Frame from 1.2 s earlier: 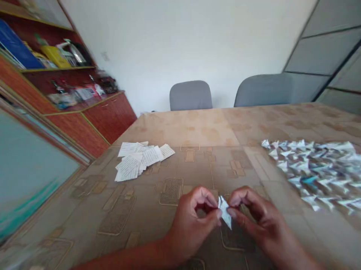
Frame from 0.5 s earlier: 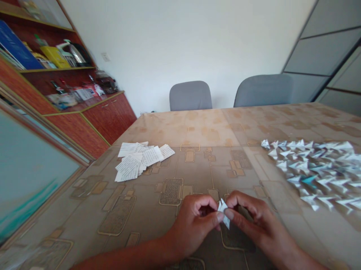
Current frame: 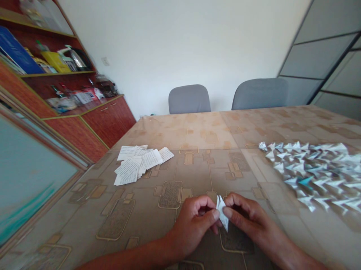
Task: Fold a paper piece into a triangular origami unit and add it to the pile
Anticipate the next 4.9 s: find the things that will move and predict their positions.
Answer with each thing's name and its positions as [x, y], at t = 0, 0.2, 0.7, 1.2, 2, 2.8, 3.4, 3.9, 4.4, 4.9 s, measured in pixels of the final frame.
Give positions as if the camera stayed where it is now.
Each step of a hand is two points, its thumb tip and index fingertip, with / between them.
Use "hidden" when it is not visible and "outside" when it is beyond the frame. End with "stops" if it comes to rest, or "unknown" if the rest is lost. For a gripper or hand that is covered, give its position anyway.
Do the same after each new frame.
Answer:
folded white paper origami unit: [222, 212] [222, 212] [222, 210] [221, 201] [223, 217] [223, 207] [221, 207] [219, 204] [223, 208] [222, 207]
left hand: [222, 212]/[219, 222] [222, 212]/[219, 221] [221, 210]/[218, 219] [221, 210]/[218, 214] [222, 209]/[219, 217] [225, 223]/[222, 215] [223, 213]/[215, 215] [220, 213]/[210, 202] [222, 217]/[219, 224] [222, 214]/[219, 220]
right hand: [224, 209]/[229, 223] [223, 209]/[228, 221] [226, 202]/[232, 221] [230, 205]/[232, 214] [229, 217]/[217, 215] [227, 211]/[228, 218] [226, 214]/[227, 218] [225, 207]/[226, 201] [221, 215]/[224, 216] [224, 206]/[223, 213]

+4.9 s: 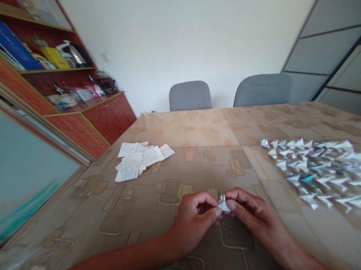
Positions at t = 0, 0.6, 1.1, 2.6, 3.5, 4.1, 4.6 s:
folded white paper origami unit: [223, 205] [225, 214] [222, 206] [226, 217] [223, 219] stops
left hand: [223, 211]/[220, 217] [222, 218]/[219, 224] [223, 212]/[218, 218] [225, 211]/[223, 210] [223, 214]/[221, 214] [221, 215]/[220, 215] [224, 212]/[216, 206]
right hand: [225, 204]/[224, 211] [224, 206]/[229, 217] [225, 209]/[225, 215] [231, 218]/[231, 223] [232, 222]/[227, 226] stops

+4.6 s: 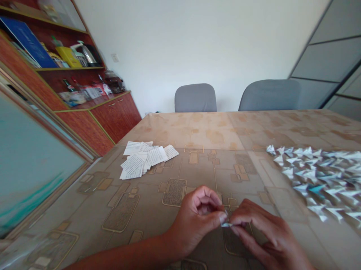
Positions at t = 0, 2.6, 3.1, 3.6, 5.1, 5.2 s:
folded white paper origami unit: [226, 222] [232, 234] [232, 235] [233, 234] [231, 236] [230, 233]
left hand: [229, 217]/[220, 210] [235, 230]/[236, 223] [233, 230]/[232, 222] [231, 222]/[232, 221] [229, 225]/[226, 223] [229, 221]/[225, 222]

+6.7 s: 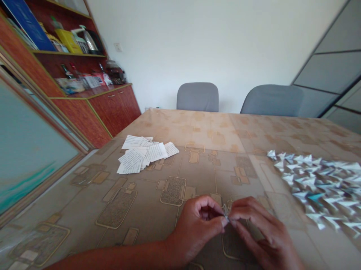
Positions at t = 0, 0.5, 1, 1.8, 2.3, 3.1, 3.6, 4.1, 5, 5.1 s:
folded white paper origami unit: [227, 216] [225, 212] [230, 216] [228, 214] [230, 216] [233, 227] [238, 246] [238, 248] [235, 244] [235, 243]
left hand: [228, 222]/[222, 219] [223, 219]/[219, 220] [223, 218]/[227, 226] [224, 219]/[228, 225] [223, 220]/[225, 224] [229, 230]/[227, 230] [237, 247]/[234, 247] [235, 247]/[231, 246] [233, 240]/[230, 244] [232, 238]/[229, 242]
right hand: [236, 221]/[232, 225] [234, 223]/[229, 225] [234, 222]/[232, 231] [229, 220]/[235, 228] [236, 221]/[240, 224] [247, 225]/[243, 229] [253, 242]/[240, 240] [252, 243]/[242, 244] [243, 240]/[235, 245] [246, 238]/[238, 245]

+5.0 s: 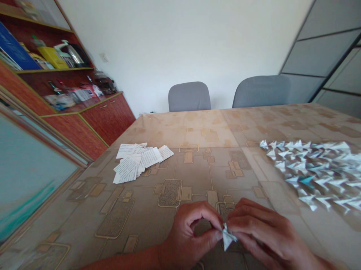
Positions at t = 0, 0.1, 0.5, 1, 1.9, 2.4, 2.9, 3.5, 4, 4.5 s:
folded white paper origami unit: [228, 237] [228, 236] [224, 223] [224, 217] [224, 213] [223, 211] [230, 209] [249, 192] [275, 192] hidden
left hand: [226, 234]/[224, 238] [225, 232]/[223, 236] [221, 223]/[222, 228] [221, 218]/[219, 223] [217, 214]/[216, 218] [217, 214]/[215, 217] [214, 210]/[217, 211] [211, 206]/[216, 211] [210, 205]/[215, 209] [209, 205]/[213, 209]
right hand: [235, 231]/[228, 238] [237, 229]/[230, 238] [233, 230]/[228, 228] [233, 222]/[226, 223] [234, 212]/[231, 211] [232, 212]/[230, 211] [235, 204]/[235, 212] [248, 190]/[248, 195] [278, 187]/[276, 190] unknown

